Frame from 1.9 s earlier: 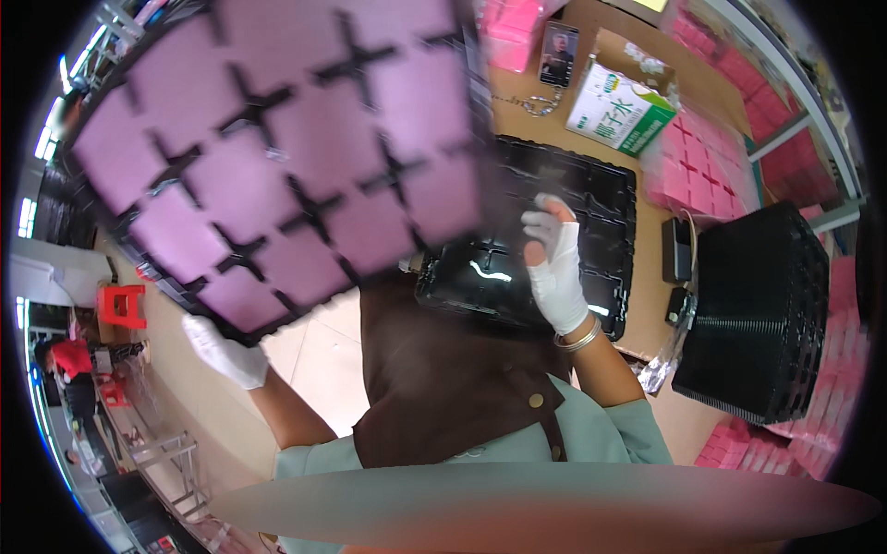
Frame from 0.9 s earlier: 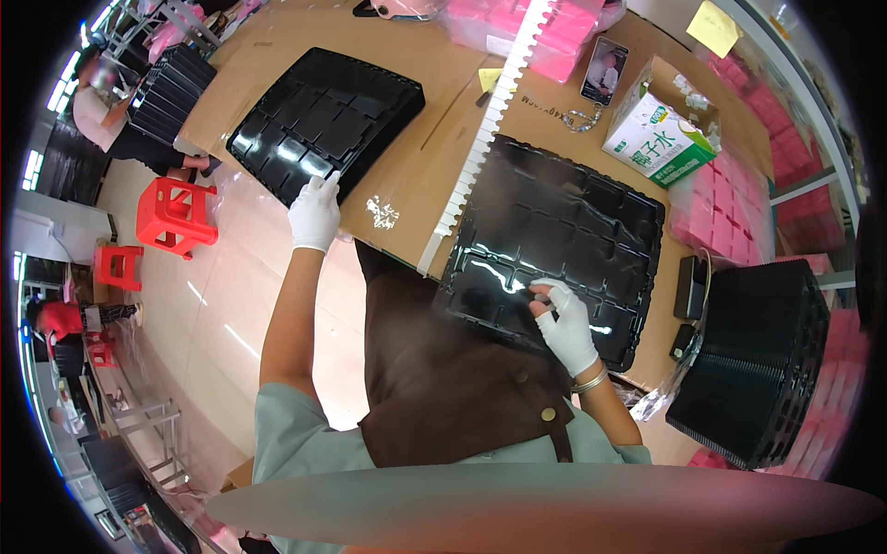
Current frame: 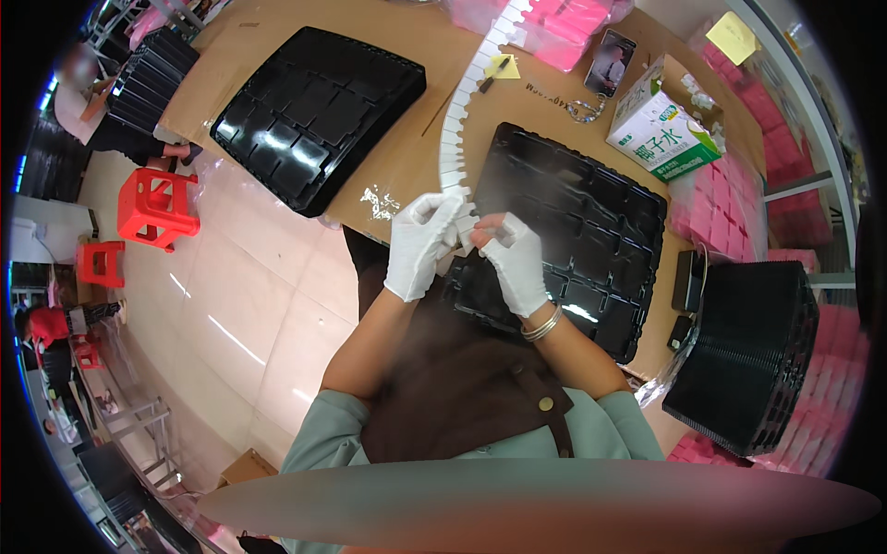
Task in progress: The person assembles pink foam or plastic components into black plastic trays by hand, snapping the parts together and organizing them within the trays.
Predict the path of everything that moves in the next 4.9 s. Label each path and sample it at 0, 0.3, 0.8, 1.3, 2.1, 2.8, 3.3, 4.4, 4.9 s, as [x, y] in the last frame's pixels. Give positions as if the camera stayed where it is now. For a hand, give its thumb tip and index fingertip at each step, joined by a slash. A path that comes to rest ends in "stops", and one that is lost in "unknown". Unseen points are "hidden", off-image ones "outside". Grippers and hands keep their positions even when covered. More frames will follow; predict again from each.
long white strip of adhesive tabs: [455, 118] [430, 114] [397, 114] [425, 118] [410, 153] [425, 154] [489, 143] [522, 100] [536, 134]
small white adhesive tab: [470, 229] [496, 191] [525, 149] stops
small white adhesive tab: hidden hidden hidden [453, 234] [468, 264] [478, 285] stops
small white adhesive tab: hidden hidden hidden hidden hidden hidden [500, 251] [651, 204] [643, 204]
left hand: [454, 197]/[460, 202] [426, 188]/[436, 190] [413, 204]/[424, 209] [438, 213]/[447, 218] [425, 196]/[435, 205] [437, 208]/[449, 217] [484, 205]/[492, 212] [442, 190]/[454, 190] [478, 208]/[488, 217]
right hand: [471, 237]/[474, 232] [498, 208]/[504, 205] [522, 144]/[538, 120] [461, 232]/[463, 226] [482, 288]/[488, 282] [478, 274]/[482, 261] [505, 252]/[506, 249] [646, 207]/[647, 206] [644, 202]/[663, 183]

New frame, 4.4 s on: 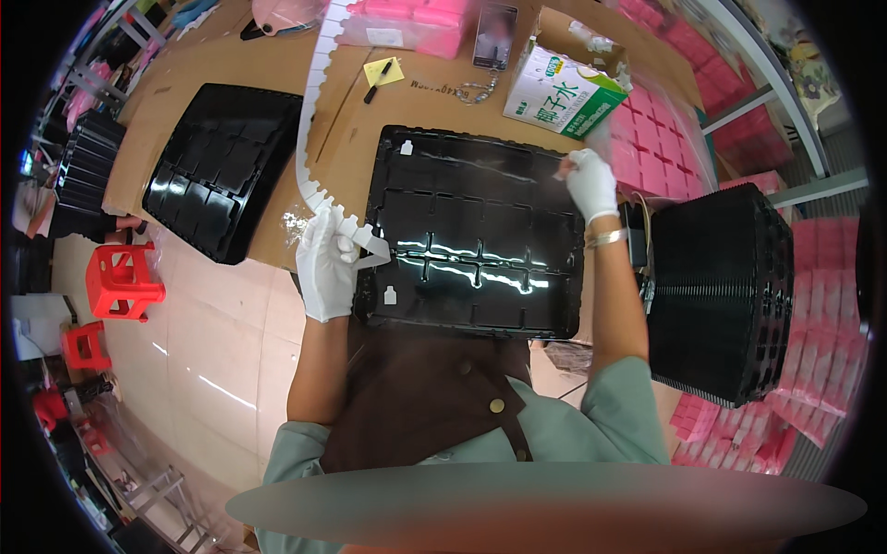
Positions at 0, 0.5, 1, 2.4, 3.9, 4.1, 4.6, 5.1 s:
long white strip of adhesive tabs: [305, 122] [339, 140] [339, 137] [344, 152] [338, 154] [331, 155] [325, 139] [331, 136]
left hand: [326, 213]/[338, 210] [361, 221]/[375, 227] [357, 226]/[369, 228] [357, 242]/[369, 247] [348, 248]/[362, 248] [339, 249]/[353, 249] [338, 248]/[351, 252] [341, 242]/[354, 246]
right hand: [561, 170]/[561, 170] [564, 166]/[580, 141] [659, 519]/[690, 518] [465, 243]/[476, 219] [564, 304]/[565, 304] [574, 311]/[572, 313] [571, 168]/[569, 164] [566, 169]/[568, 167]

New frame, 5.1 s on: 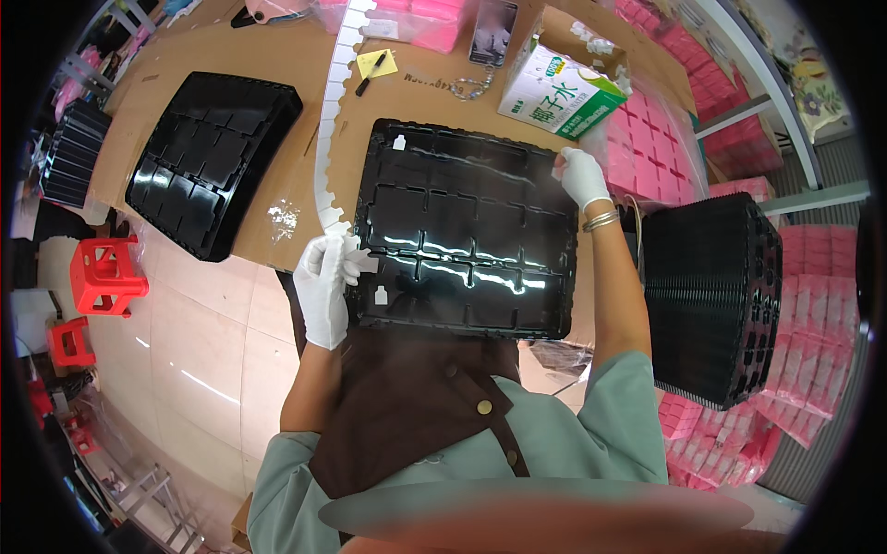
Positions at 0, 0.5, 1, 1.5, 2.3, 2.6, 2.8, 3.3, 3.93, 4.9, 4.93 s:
long white strip of adhesive tabs: [326, 127] [322, 131] [328, 132] [336, 127] [353, 113] [354, 114] [371, 114] [365, 103] stops
small white adhesive tab: [557, 169] [558, 173] [555, 178] [431, 158] hidden hidden hidden hidden hidden hidden hidden
left hand: [333, 238]/[346, 243] [327, 237]/[339, 239] [328, 239]/[340, 239] [337, 235]/[345, 233] [322, 234]/[329, 231] [315, 224]/[309, 212] [333, 230]/[323, 216] [379, 254]/[370, 231] [374, 255]/[363, 233] [358, 257]/[349, 238] [356, 258]/[347, 239]
right hand: [561, 170]/[563, 168] [568, 167]/[567, 166] [566, 172]/[566, 172] [442, 146]/[437, 144] [419, 137]/[422, 138] [421, 177]/[420, 185] [413, 275]/[408, 277] [405, 286]/[402, 283] [523, 133]/[514, 132] [626, 156]/[628, 151] [625, 159]/[626, 153]

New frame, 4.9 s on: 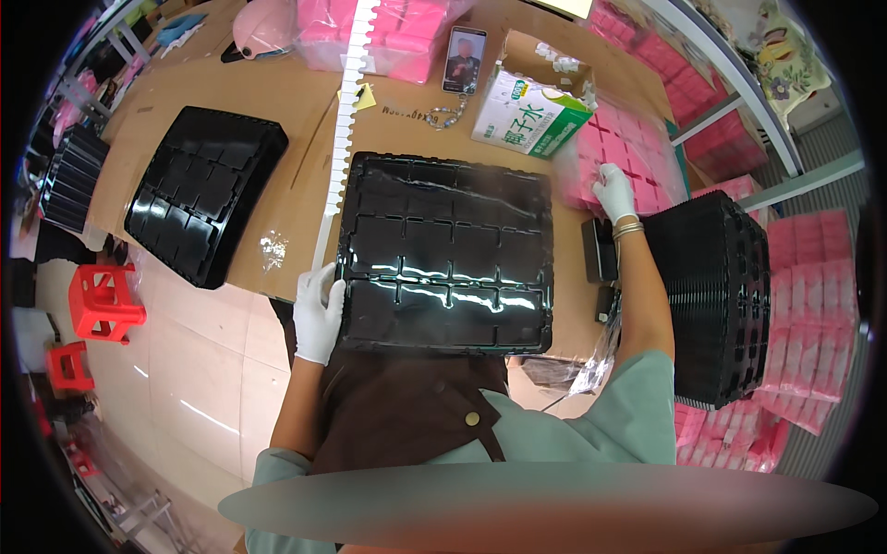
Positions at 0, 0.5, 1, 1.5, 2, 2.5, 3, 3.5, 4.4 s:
pink foam sheet with cross slots: [624, 157] [625, 159] [577, 184] [457, 262] [448, 263] [450, 245] [450, 245] [451, 246] [450, 252]
left hand: [342, 284]/[333, 267] [311, 286]/[306, 273] [382, 280]/[401, 262] [361, 246]/[370, 243] [363, 263]/[352, 248] [379, 184]/[368, 170] [357, 243]/[348, 219] [368, 274]/[363, 268] [357, 318]/[350, 305]
right hand: [602, 174]/[604, 168] [599, 175]/[601, 170] [551, 196]/[544, 195] [530, 260]/[562, 228] [544, 195]/[539, 183] [530, 205]/[539, 200] [533, 208]/[546, 203] [530, 281]/[542, 277] [534, 304]/[550, 294]

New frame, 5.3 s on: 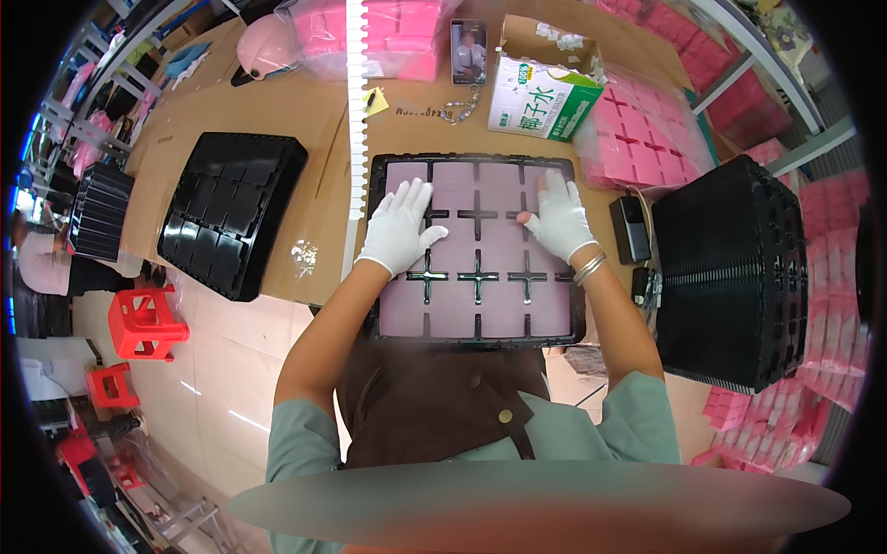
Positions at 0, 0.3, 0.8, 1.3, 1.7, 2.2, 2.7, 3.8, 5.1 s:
black plastic tray: [478, 247] [478, 247] [478, 247] [478, 247] [475, 246] [85, 242] [220, 206] [228, 209] [228, 209]
pink foam sheet with cross slots: [478, 247] [478, 247] [478, 247] [478, 247] [474, 243] [88, 236] hidden hidden hidden
long white strip of adhesive tabs: [358, 132] [358, 132] [358, 132] [358, 132] [358, 132] [358, 132] [358, 132] [270, 160] [249, 191]
small white adhesive tab: hidden hidden hidden hidden hidden hidden hidden [381, 231] [397, 181]
left hand: [446, 227]/[426, 185] [439, 211]/[407, 176] [399, 353]/[401, 323] [375, 326]/[370, 302] [379, 303]/[359, 288] [143, 384]/[127, 376] [255, 258]/[250, 245] [362, 209]/[369, 212] [343, 225]/[352, 224]
right hand: [519, 216]/[546, 179] [517, 228]/[544, 188] [545, 344]/[547, 308] [590, 317]/[593, 313] [562, 306]/[593, 288] [503, 282]/[505, 262] [455, 324]/[451, 314] [380, 232]/[382, 229] [364, 243]/[365, 238]

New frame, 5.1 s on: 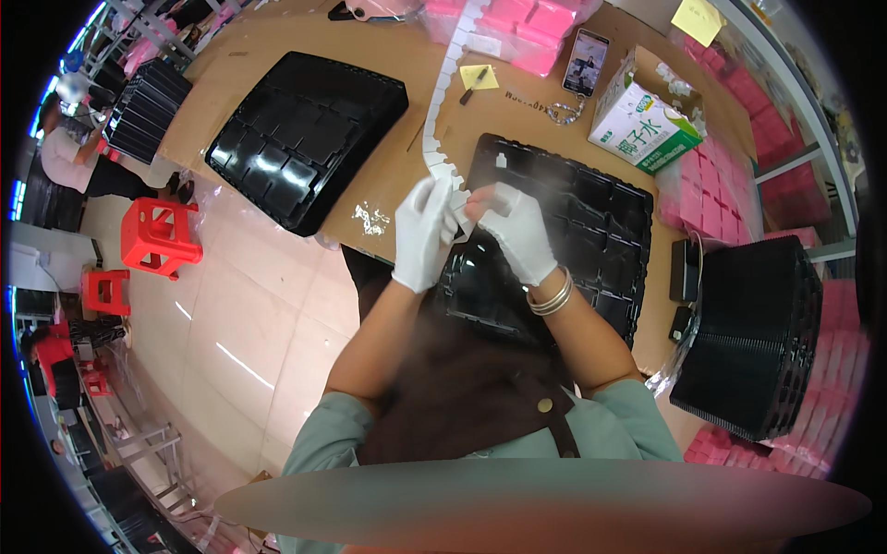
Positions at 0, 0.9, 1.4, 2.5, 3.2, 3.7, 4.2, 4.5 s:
long white strip of adhesive tabs: [434, 108] [441, 121] [458, 97] [535, 131] [509, 126] [482, 123] [461, 102] [457, 102]
small white adhesive tab: [464, 205] [468, 299] stops
left hand: [453, 185]/[459, 187] [456, 184]/[461, 191] [478, 166]/[484, 174] [520, 199]/[524, 207] [489, 184]/[496, 190] [458, 178]/[468, 179] [427, 178]/[431, 180] [424, 174]/[429, 176]
right hand: [469, 210]/[469, 205] [479, 225]/[483, 212] [567, 212]/[570, 208] [530, 232]/[535, 229] [607, 330]/[615, 330] [617, 338]/[621, 335] [637, 206]/[636, 200] [630, 206]/[634, 205]

